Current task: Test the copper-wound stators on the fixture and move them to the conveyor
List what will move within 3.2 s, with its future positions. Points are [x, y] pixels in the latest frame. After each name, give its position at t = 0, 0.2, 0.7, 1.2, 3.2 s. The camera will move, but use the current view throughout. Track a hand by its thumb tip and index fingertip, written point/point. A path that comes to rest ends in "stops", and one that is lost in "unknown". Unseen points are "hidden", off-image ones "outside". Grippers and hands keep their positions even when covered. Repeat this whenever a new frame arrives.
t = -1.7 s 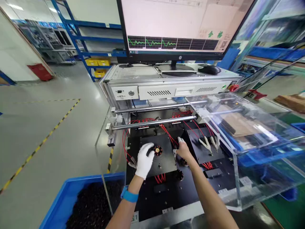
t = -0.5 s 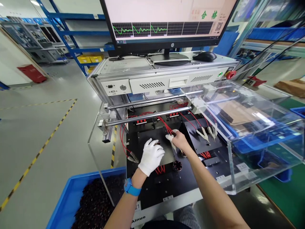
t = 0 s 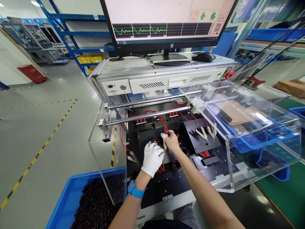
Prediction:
white test clips with red leads: [132, 157] [132, 157] [132, 157] [140, 155] [154, 148]
left hand: [164, 152]/[166, 153] [164, 152]/[165, 153] [145, 157]/[144, 151] [137, 151]/[135, 149] [219, 134]/[207, 126]
right hand: [162, 134]/[164, 134] [166, 130]/[165, 133] [169, 132]/[172, 131] [154, 152]/[152, 156] [212, 119]/[209, 118]

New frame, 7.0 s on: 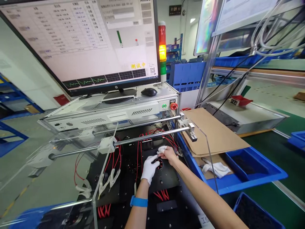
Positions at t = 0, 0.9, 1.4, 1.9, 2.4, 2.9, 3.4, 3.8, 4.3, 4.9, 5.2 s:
white test clips with red leads: hidden hidden hidden hidden hidden hidden hidden [177, 157] [172, 159] [164, 161] [159, 162]
left hand: [158, 163]/[159, 155] [157, 163]/[158, 154] [158, 163]/[158, 155] [158, 164]/[151, 151] [158, 164]/[150, 151] [157, 165]/[151, 154] [154, 177]/[158, 166] [163, 170]/[165, 167] [165, 170]/[166, 168] [163, 170]/[166, 168] [161, 171]/[164, 167]
right hand: [159, 150]/[158, 150] [160, 154]/[157, 155] [161, 153]/[158, 153] [156, 157]/[156, 159] [158, 159]/[156, 162] [157, 162]/[155, 164] [172, 149]/[172, 140] [179, 154]/[178, 149] unknown

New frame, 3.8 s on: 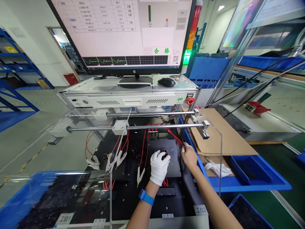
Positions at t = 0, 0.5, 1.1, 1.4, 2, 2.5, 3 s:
white test clips with red leads: [184, 150] [179, 151] [173, 151] [168, 151] [168, 151] [168, 151] hidden
left hand: [168, 160]/[170, 157] [170, 160]/[172, 158] [169, 159]/[171, 158] [166, 160]/[169, 157] [167, 162]/[169, 159] [162, 165]/[165, 160] [147, 173]/[147, 171]

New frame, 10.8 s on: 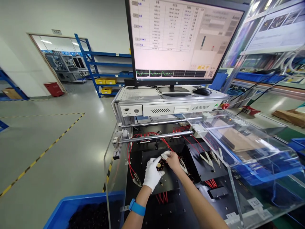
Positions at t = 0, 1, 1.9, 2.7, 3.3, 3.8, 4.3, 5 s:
white test clips with red leads: [183, 167] [183, 167] [183, 167] hidden hidden hidden [170, 169] [169, 167]
left hand: [161, 173]/[161, 157] [161, 173]/[154, 152] [161, 171]/[155, 154] [159, 175]/[163, 174] [161, 177]/[163, 174] [164, 176]/[168, 175] [162, 174]/[165, 172] [162, 172]/[163, 170]
right hand: [162, 154]/[162, 157] [160, 159]/[159, 162] [160, 164]/[155, 162] [175, 162]/[172, 160] [170, 166]/[173, 153] unknown

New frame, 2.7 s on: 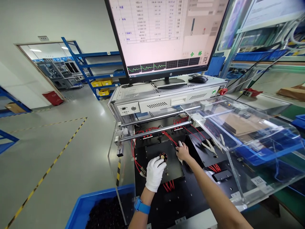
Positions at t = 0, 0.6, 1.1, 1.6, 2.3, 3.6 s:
white test clips with red leads: [179, 155] [177, 158] [173, 158] [168, 158] stops
white test clips with red leads: [143, 172] [143, 172] [143, 172] [143, 172] [143, 172] [154, 167]
left hand: [163, 167]/[167, 166] [165, 168]/[167, 166] [169, 167]/[171, 165] [166, 165]/[168, 163] [165, 164]/[167, 162] [151, 160]/[146, 163]
right hand: [178, 153]/[175, 151] [173, 157]/[175, 145] unknown

